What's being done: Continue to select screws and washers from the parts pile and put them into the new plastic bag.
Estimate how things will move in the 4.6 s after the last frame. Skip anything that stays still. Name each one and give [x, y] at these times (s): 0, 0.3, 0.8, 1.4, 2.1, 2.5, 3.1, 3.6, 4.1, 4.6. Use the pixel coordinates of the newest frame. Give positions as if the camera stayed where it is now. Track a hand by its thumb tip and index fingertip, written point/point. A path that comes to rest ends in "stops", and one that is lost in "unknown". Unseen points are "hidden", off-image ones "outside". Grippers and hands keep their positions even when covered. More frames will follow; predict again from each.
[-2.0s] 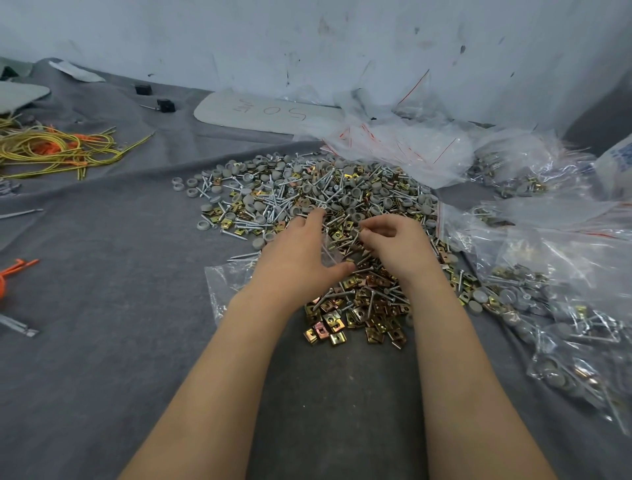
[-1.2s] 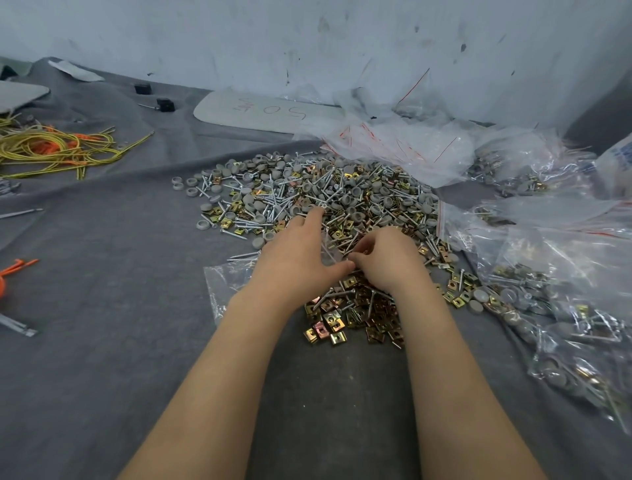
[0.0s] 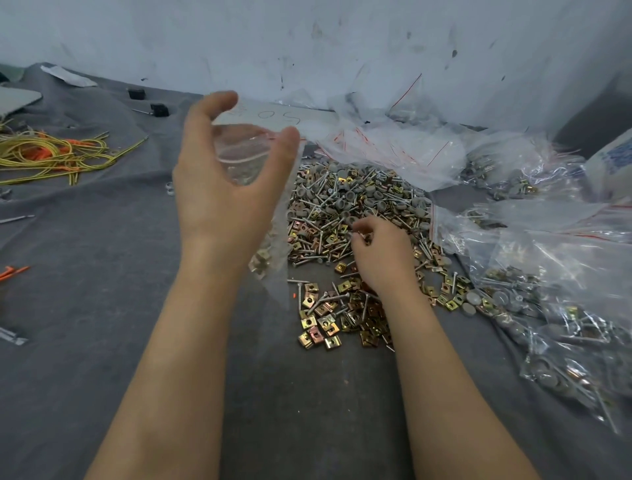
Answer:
clear zip bag with hardware parts: [265, 203] [253, 244] [224, 284] [223, 286] [223, 287] [254, 277] [257, 283] [248, 283] stops
left hand: [290, 126]/[238, 96] [307, 192]/[270, 147] [343, 254]/[314, 196] [345, 255]/[315, 194] [346, 255]/[313, 195] [314, 227]/[274, 175] [326, 243]/[296, 192] [335, 265]/[317, 213] [337, 262]/[312, 204] [335, 259]/[311, 203]
right hand: [357, 227]/[352, 219] [353, 238]/[340, 212] [320, 229]/[325, 225] [348, 233]/[351, 227] [358, 207]/[358, 208] [341, 206]/[330, 208] [318, 239]/[313, 237] [310, 222]/[307, 224] [338, 254]/[345, 249] [312, 223]/[307, 228]

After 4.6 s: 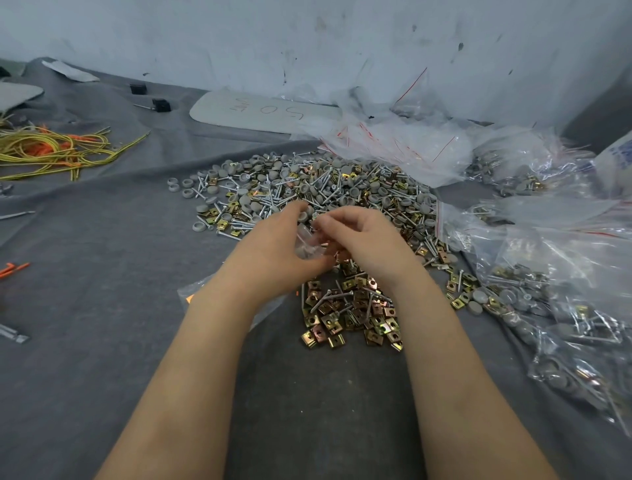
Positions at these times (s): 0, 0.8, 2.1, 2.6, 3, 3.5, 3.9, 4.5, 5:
clear zip bag with hardware parts: [252, 280] [246, 279] [251, 279] [299, 244] [343, 207] [345, 212] [339, 209] [318, 190] [258, 230]
left hand: [339, 257]/[315, 199] [328, 257]/[305, 199] [335, 260]/[315, 203] [347, 213]/[286, 129] [316, 143]/[320, 148] [347, 141]/[349, 148] [337, 135]/[341, 141] [353, 169]/[300, 97] [290, 170]/[259, 132]
right hand: [316, 219]/[311, 225] [314, 225]/[319, 223] [308, 223]/[306, 236] [316, 192]/[321, 195] [365, 150]/[374, 135] [353, 150]/[357, 150] [344, 146]/[352, 133] [322, 119]/[330, 137] [333, 168]/[325, 174]

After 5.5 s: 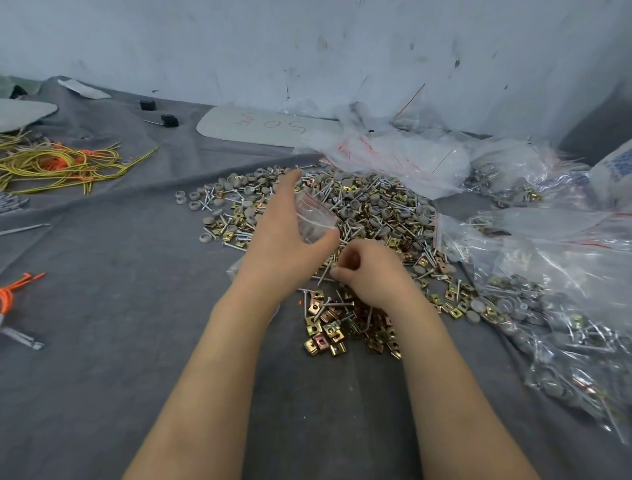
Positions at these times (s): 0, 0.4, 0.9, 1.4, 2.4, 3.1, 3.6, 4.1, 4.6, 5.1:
clear zip bag with hardware parts: [296, 238] [305, 246] [307, 238] [306, 235] [303, 236] [299, 234] [300, 235] [307, 237] [304, 236] [312, 243]
left hand: [333, 231]/[304, 168] [345, 247]/[317, 185] [354, 235]/[305, 172] [353, 227]/[312, 181] [349, 224]/[312, 187] [341, 221]/[307, 187] [346, 223]/[309, 187] [350, 228]/[316, 189] [347, 225]/[311, 186] [358, 238]/[322, 190]
right hand: [329, 268]/[336, 269] [370, 204]/[380, 196] [326, 248]/[330, 239] [340, 232]/[337, 228] [334, 277]/[340, 279] [353, 237]/[359, 248] [357, 244]/[361, 250] [369, 200]/[355, 206] [356, 227]/[360, 228] [391, 201]/[383, 221]

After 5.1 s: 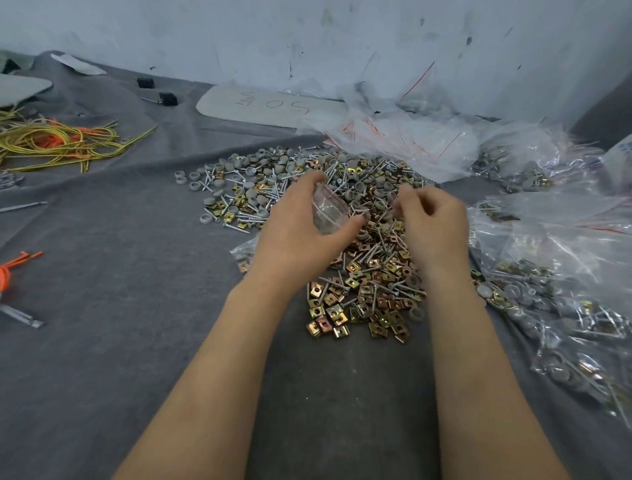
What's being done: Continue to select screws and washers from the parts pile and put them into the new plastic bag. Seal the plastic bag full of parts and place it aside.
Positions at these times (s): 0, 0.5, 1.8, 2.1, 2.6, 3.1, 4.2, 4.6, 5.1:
clear zip bag with hardware parts: [316, 224] [313, 219] [363, 200] [359, 210] [360, 210] [362, 209] [548, 154] [529, 155] [529, 155]
empty clear zip bag: hidden hidden hidden hidden hidden hidden [454, 126] [454, 134] [439, 143]
left hand: [365, 218]/[327, 169] [358, 210]/[319, 163] [393, 112]/[390, 128] [375, 126]/[375, 141] [375, 124]/[377, 135] [367, 127]/[371, 137] [503, 90]/[484, 84] [442, 136]/[439, 134] [428, 135]/[428, 131]
right hand: [400, 181]/[390, 201] [362, 238]/[370, 236] [400, 106]/[390, 85] [371, 132]/[375, 131] [368, 136]/[371, 137] [368, 138]/[372, 142] [588, 145]/[589, 147] [488, 151]/[486, 141] [473, 153]/[468, 149]

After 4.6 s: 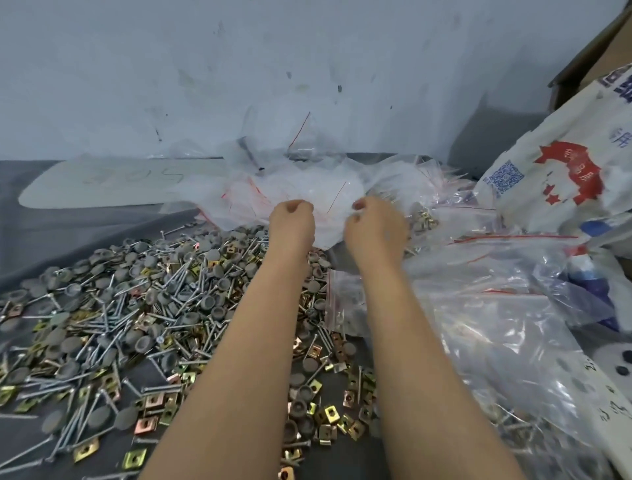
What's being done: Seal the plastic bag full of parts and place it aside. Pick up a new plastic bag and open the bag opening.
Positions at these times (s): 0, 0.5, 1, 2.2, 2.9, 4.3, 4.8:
empty clear zip bag: [318, 206] [306, 216] [228, 261] [122, 317] [131, 322] [138, 331] [51, 307]
left hand: [306, 209]/[307, 204] [289, 212]/[290, 206] [231, 273]/[216, 258] [144, 362]/[150, 370] [151, 363]/[170, 357] [120, 368]/[113, 384] [136, 364]/[139, 362]
right hand: [361, 214]/[359, 201] [348, 216]/[344, 211] [264, 253]/[245, 255] [128, 366]/[126, 355] [159, 357]/[141, 355] [205, 345]/[204, 348] [146, 342]/[78, 376]

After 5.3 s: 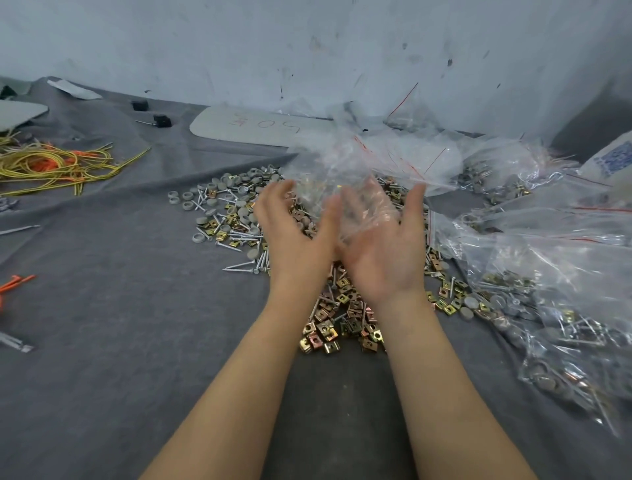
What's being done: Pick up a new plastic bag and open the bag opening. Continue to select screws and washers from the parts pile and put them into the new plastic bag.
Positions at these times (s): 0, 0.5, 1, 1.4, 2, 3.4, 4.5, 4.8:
empty clear zip bag: [341, 188] [310, 194] [322, 211] [230, 286] [252, 279] [219, 297] stops
bunch of brass clip nuts: [341, 323] [341, 323] [341, 323] [341, 323] [354, 271] [355, 261] hidden hidden
left hand: [345, 193]/[303, 181] [354, 207]/[365, 206] [342, 183]/[246, 104] [355, 284]/[333, 203] [311, 224]/[268, 187] [339, 269]/[305, 208] stops
right hand: [414, 181]/[355, 178] [396, 181]/[311, 184] [414, 182]/[346, 210] [352, 190]/[305, 253] [316, 259]/[339, 234] [361, 215]/[350, 212] [313, 235]/[309, 240] [346, 231]/[356, 222]

